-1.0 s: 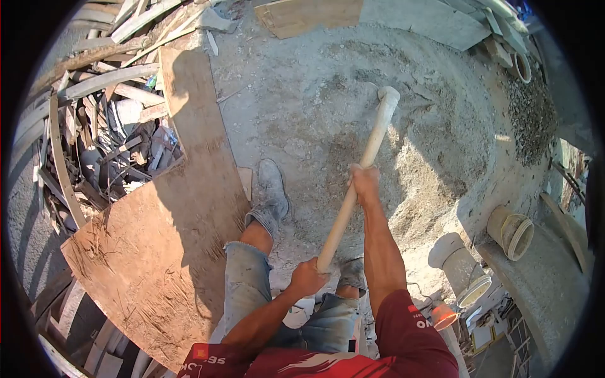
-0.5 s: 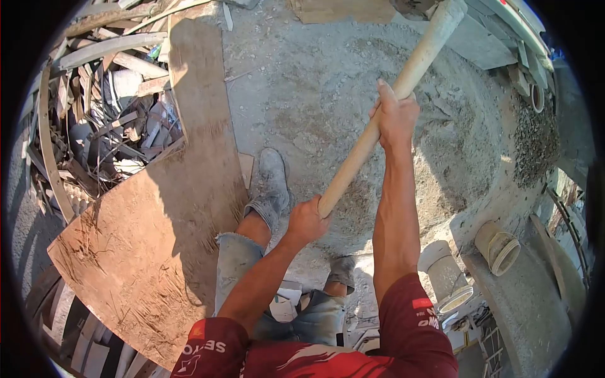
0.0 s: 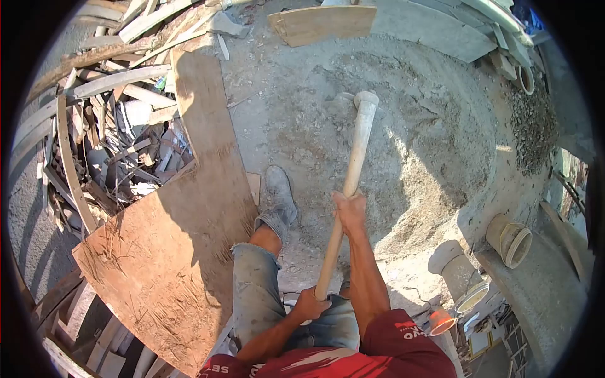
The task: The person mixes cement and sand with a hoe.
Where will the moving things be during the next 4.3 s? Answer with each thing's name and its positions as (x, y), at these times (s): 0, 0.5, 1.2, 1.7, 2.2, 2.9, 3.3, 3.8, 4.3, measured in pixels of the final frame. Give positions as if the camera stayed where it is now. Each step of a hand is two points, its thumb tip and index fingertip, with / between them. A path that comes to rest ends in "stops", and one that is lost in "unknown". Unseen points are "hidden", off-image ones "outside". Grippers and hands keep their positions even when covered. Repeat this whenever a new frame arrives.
hoe with long wooden handle: (353, 178) (358, 127) (327, 117) (390, 185) (343, 228) (377, 240) (401, 274) (396, 242) (422, 216)
left hand: (330, 303)/(324, 295) (322, 214)/(316, 205) (317, 203)/(309, 198) (328, 289)/(324, 282) (353, 330)/(348, 328) (342, 326)/(339, 323) (338, 360)/(333, 356) (328, 317)/(319, 309) (334, 302)/(326, 292)
right hand: (334, 192)/(342, 193) (356, 104)/(360, 111) (323, 82)/(327, 94) (364, 198)/(371, 200) (334, 237)/(336, 230) (365, 243)/(363, 239) (390, 285)/(388, 282) (381, 233)/(378, 235) (416, 221)/(415, 220)

